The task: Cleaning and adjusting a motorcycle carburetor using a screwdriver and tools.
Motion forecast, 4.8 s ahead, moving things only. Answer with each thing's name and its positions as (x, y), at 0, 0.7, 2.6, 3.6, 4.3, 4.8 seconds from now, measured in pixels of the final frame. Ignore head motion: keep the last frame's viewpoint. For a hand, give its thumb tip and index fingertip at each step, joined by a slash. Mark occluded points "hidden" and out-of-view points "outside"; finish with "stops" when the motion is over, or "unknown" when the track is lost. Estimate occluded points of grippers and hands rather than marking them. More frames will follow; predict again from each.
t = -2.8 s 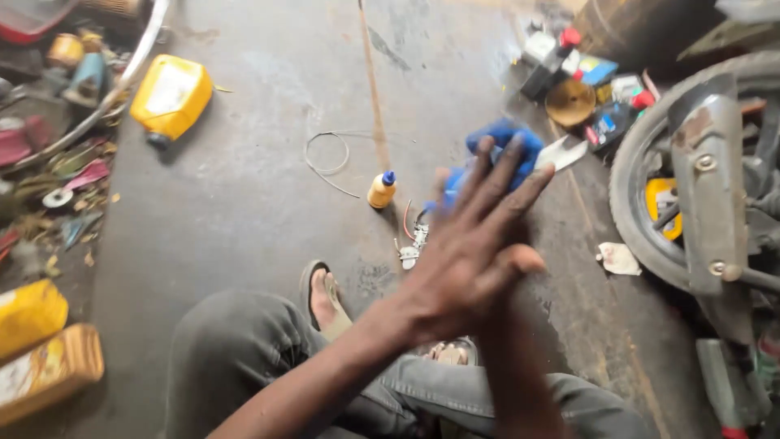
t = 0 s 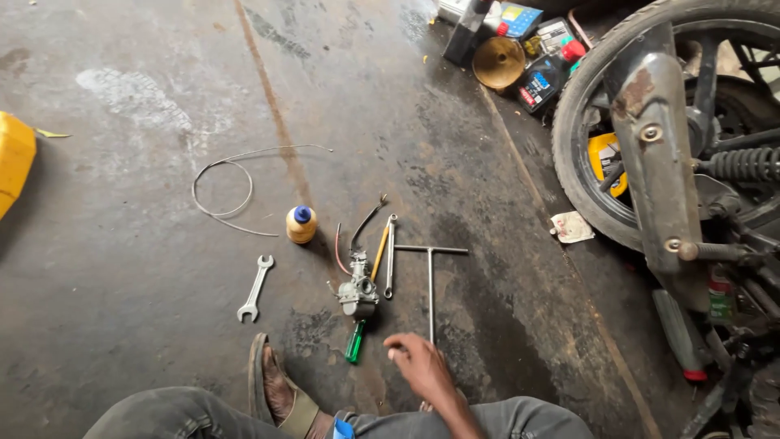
silver carburetor with hoses: (358, 290) (363, 291) (272, 367) (271, 364) (274, 368) (280, 369)
yellow screwdriver with green handle: (370, 288) (381, 300) (403, 438) outside outside outside
right hand: (387, 359)/(383, 347) (365, 350)/(383, 329) outside outside outside outside

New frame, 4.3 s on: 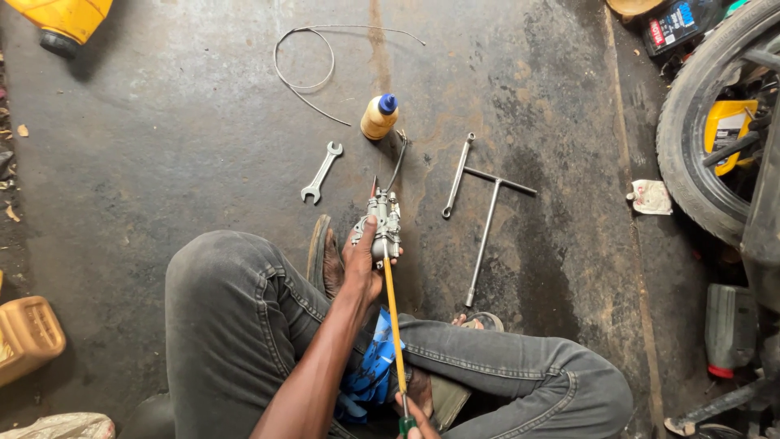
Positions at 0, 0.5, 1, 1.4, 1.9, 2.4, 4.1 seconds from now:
silver carburetor with hoses: (383, 227) (384, 229) (384, 227) (380, 228) (382, 224) (402, 232) (381, 236)
yellow screwdriver with green handle: (396, 341) (403, 348) (413, 349) (410, 357) (415, 345) (459, 249) hidden
left hand: (372, 218)/(381, 219) (378, 220)/(381, 218) (381, 221)/(380, 221) (378, 222)/(380, 221) (385, 225)/(380, 227) (374, 224)/(404, 231) (363, 213)/(393, 218)
right hand: (412, 426)/(407, 398) (410, 427)/(405, 397) (425, 437)/(414, 404) (420, 428)/(413, 395) (419, 425)/(428, 397) (431, 309)/(438, 291) unknown

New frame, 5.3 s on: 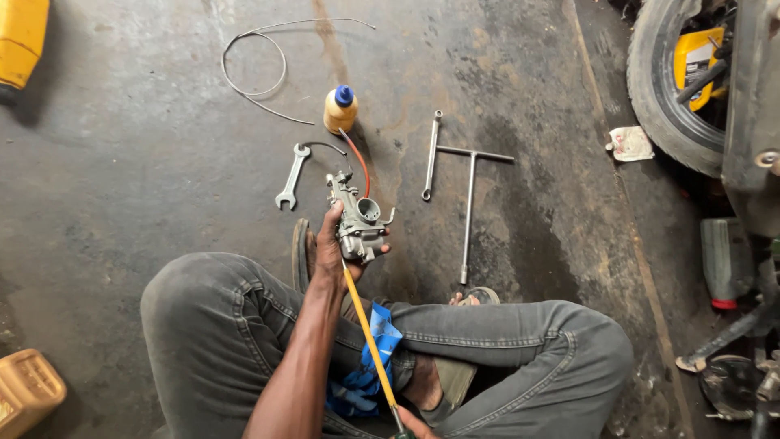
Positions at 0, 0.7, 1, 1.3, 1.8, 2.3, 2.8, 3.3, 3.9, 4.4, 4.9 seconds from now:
yellow screwdriver with green handle: hidden hidden hidden (388, 353) (383, 349) (388, 351) (389, 344) (388, 342) (400, 338) (400, 352) (388, 348)
left hand: (335, 204)/(362, 200) (354, 212)/(363, 216) (335, 205)/(360, 204) (328, 205)/(352, 201) (324, 203)/(353, 197) (333, 204)/(360, 200) (328, 200)/(357, 195) (324, 200)/(354, 193) (332, 204)/(345, 205) (332, 207)/(347, 199) (338, 204)/(364, 199)

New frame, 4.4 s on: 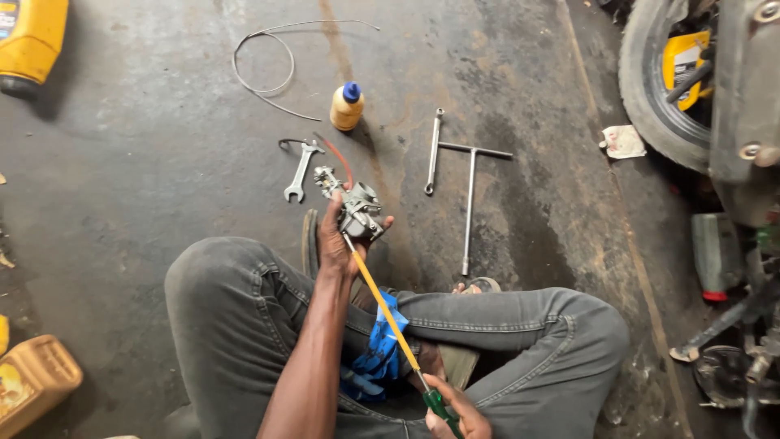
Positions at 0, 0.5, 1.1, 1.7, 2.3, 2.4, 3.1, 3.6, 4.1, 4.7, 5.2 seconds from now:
yellow screwdriver with green handle: (400, 335) (388, 332) (402, 324) (396, 328) (399, 320) (399, 322) (399, 330) (404, 326) (411, 336) (405, 316) (396, 307)
left hand: (333, 194)/(347, 187) (338, 191)/(363, 188) (338, 193)/(356, 187) (340, 195)/(357, 188) (337, 195)/(356, 188) (338, 196)/(356, 187) (344, 196)/(358, 187) (348, 195)/(363, 189) (339, 193)/(362, 186) (341, 193)/(368, 192) (341, 194)/(368, 193)
right hand: (429, 414)/(427, 380) (420, 409)/(400, 388) (434, 389)/(439, 360) (441, 400)/(440, 370) (428, 377)/(439, 358) (426, 370)/(427, 361) (421, 364)/(406, 376) (413, 355)/(414, 358) (425, 372)/(427, 366) (420, 410)/(424, 358) (408, 389)/(414, 343)

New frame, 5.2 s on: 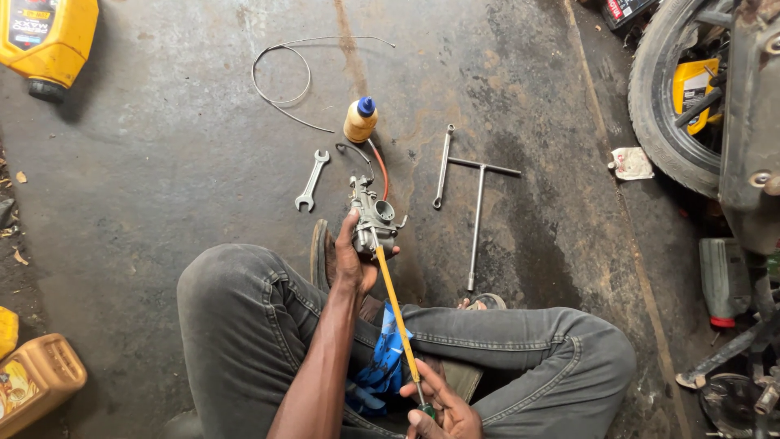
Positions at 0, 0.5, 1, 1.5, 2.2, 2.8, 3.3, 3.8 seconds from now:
silver carburetor with hoses: (372, 222) (375, 224) (366, 228) (370, 234) (377, 230) (384, 231) (365, 232) (362, 238)
yellow screwdriver with green handle: (401, 326) (404, 327) (377, 304) (493, 296) (577, 289) (722, 385) (532, 369) (388, 357)
right hand: (411, 411)/(418, 364) (414, 412)/(423, 365) (404, 385)/(411, 337) (307, 276)/(296, 249) (676, 425)/(678, 394) (680, 426)/(684, 392) unknown

